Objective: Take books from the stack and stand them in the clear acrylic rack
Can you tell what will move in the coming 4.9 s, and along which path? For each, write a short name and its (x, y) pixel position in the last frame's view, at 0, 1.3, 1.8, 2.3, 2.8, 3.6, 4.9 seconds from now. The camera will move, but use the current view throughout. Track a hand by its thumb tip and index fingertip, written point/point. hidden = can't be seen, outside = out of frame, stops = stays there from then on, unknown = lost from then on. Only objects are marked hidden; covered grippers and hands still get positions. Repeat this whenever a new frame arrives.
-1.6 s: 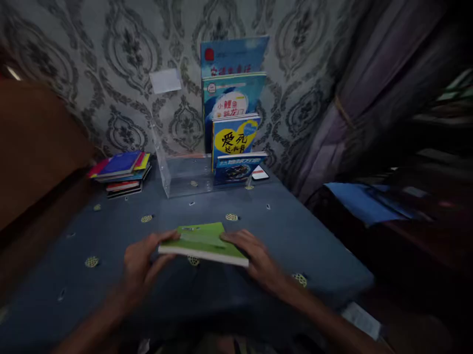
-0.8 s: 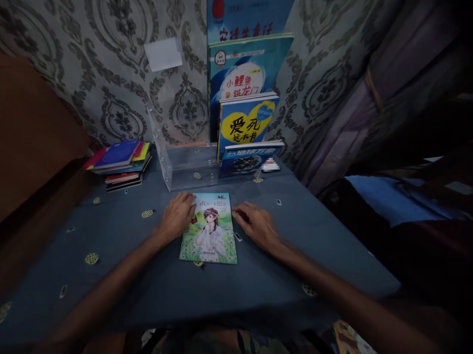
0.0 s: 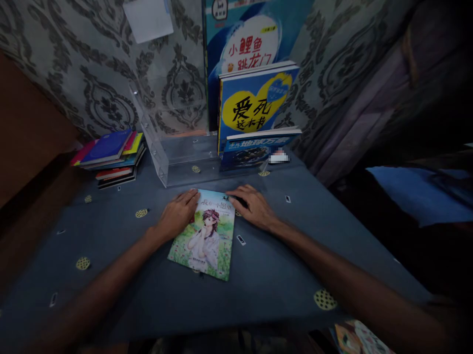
green book with illustrated girl on cover: (205, 234) (202, 230) (200, 234) (197, 223) (195, 224) stops
left hand: (193, 205)/(201, 195) (228, 230)/(222, 229) (199, 287)/(217, 242) (211, 262)/(217, 247) (208, 255)/(214, 240) (184, 210)/(188, 197) unknown
right hand: (229, 199)/(224, 196) (241, 194)/(234, 204) (232, 205)/(225, 206) (212, 210)/(206, 197) (216, 251)/(206, 220) (193, 215)/(194, 196) (210, 257)/(206, 226)

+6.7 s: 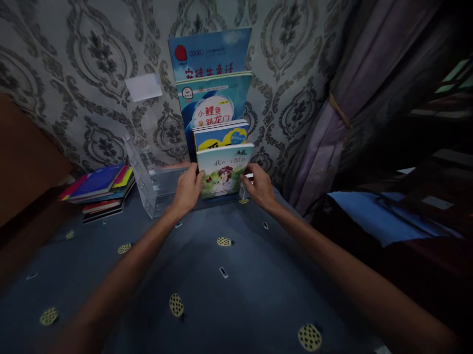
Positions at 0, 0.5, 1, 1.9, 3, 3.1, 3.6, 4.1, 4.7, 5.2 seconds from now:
green book with illustrated girl on cover: (223, 172) (222, 179) (223, 178) (222, 178) (224, 180) stops
thin blue booklet with white lettering: (97, 182) (97, 182) (97, 182) (97, 182) (97, 182) (97, 182) (97, 182) (97, 182) (93, 185) (102, 243)
right hand: (240, 176)/(240, 172) (241, 174)/(239, 166) (243, 173)/(240, 168) (243, 171)/(241, 167) (242, 175)/(241, 169) (242, 175)/(242, 169) (244, 180)/(246, 176) (247, 209)/(249, 202) (232, 228)/(231, 225) (231, 231)/(230, 228)

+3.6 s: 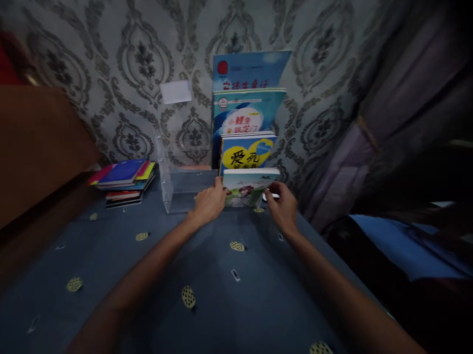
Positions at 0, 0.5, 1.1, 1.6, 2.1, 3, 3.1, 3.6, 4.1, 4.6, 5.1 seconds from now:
thin blue booklet with white lettering: (123, 172) (123, 172) (120, 174) (125, 228) (167, 255) (167, 253) (168, 253) (166, 252) (162, 251) (163, 255) (165, 256)
left hand: (226, 190)/(221, 182) (135, 188)/(133, 179) (122, 182)/(125, 181) (146, 234)/(145, 240) (182, 256)/(188, 240) (157, 231)/(163, 222) (157, 231)/(164, 222) (193, 257)/(198, 242) (186, 279)/(193, 257) (133, 281)/(142, 260) (185, 306)/(193, 282)
right hand: (265, 188)/(266, 184) (265, 217)/(267, 210) (247, 234)/(245, 231) (246, 236)/(244, 234) (215, 248)/(210, 244) (189, 244)/(180, 241) (191, 240)/(184, 240) (199, 225)/(196, 222) (192, 239)/(185, 235) (191, 242)/(184, 240) (193, 242)/(184, 240)

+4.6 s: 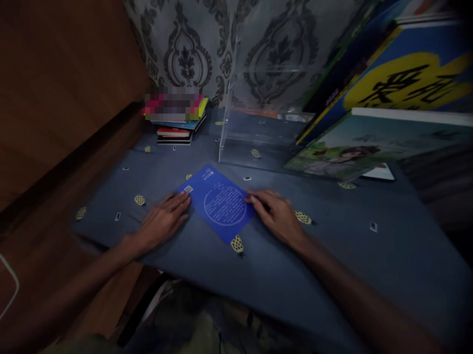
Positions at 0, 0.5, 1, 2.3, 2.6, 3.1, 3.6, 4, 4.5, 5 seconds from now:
thin blue booklet with white lettering: (218, 203) (221, 204) (221, 203) (228, 225) (228, 225) (228, 222) (226, 224) (228, 226) (225, 225) (222, 223)
left hand: (188, 216)/(195, 200) (239, 254)/(246, 235) (223, 194)/(230, 179) (207, 217)/(220, 212) (230, 199)/(244, 191) (196, 207)/(206, 196) (198, 207)/(206, 197) (203, 201)/(206, 193) (199, 202)/(196, 196) (217, 199)/(216, 195)
right hand: (251, 198)/(241, 194) (253, 199)/(241, 194) (253, 198)/(242, 193) (244, 210)/(231, 207) (242, 211)/(232, 209) (232, 208)/(223, 201) (248, 245)/(234, 228) (247, 287)/(237, 267) (208, 280)/(205, 250) (250, 243)/(231, 222)

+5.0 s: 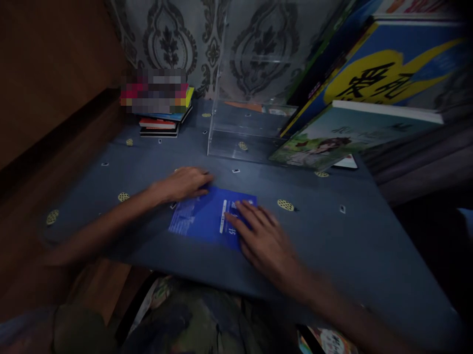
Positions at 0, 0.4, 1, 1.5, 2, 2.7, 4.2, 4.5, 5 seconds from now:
thin blue booklet with white lettering: (213, 216) (222, 238) (215, 235) (217, 218) (214, 218) (209, 194) stops
left hand: (207, 192)/(206, 189) (200, 224)/(195, 213) (198, 220)/(194, 210) (198, 200)/(200, 186) (199, 186)/(195, 180) (225, 175)/(230, 173) (193, 173)/(200, 164) (195, 174)/(204, 165) (213, 241)/(232, 241)
right hand: (240, 233)/(223, 215) (245, 202)/(236, 197) (241, 223)/(234, 224) (221, 206)/(212, 206) (214, 245)/(205, 219) (221, 192)/(221, 179) (226, 196)/(218, 181) (227, 179)/(222, 167) (229, 180)/(222, 167)

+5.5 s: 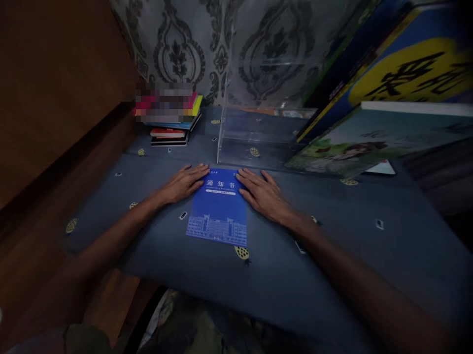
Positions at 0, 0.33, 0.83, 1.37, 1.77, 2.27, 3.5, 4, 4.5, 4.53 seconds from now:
thin blue booklet with white lettering: (219, 205) (219, 204) (217, 204) (223, 206) (255, 200) (339, 154) (362, 143) stops
left hand: (202, 183)/(211, 172) (197, 249)/(215, 231) (210, 184)/(204, 168) (208, 169)/(200, 162) (235, 199)/(232, 192) (298, 170)/(300, 164) (319, 138)/(305, 139) stops
right hand: (239, 189)/(233, 175) (239, 189)/(232, 176) (233, 216)/(232, 190) (246, 204)/(252, 178) (288, 188)/(282, 193) (407, 156)/(385, 158) (404, 152)/(391, 153) (410, 148)/(410, 137) (412, 150)/(394, 139) (412, 150)/(393, 139)

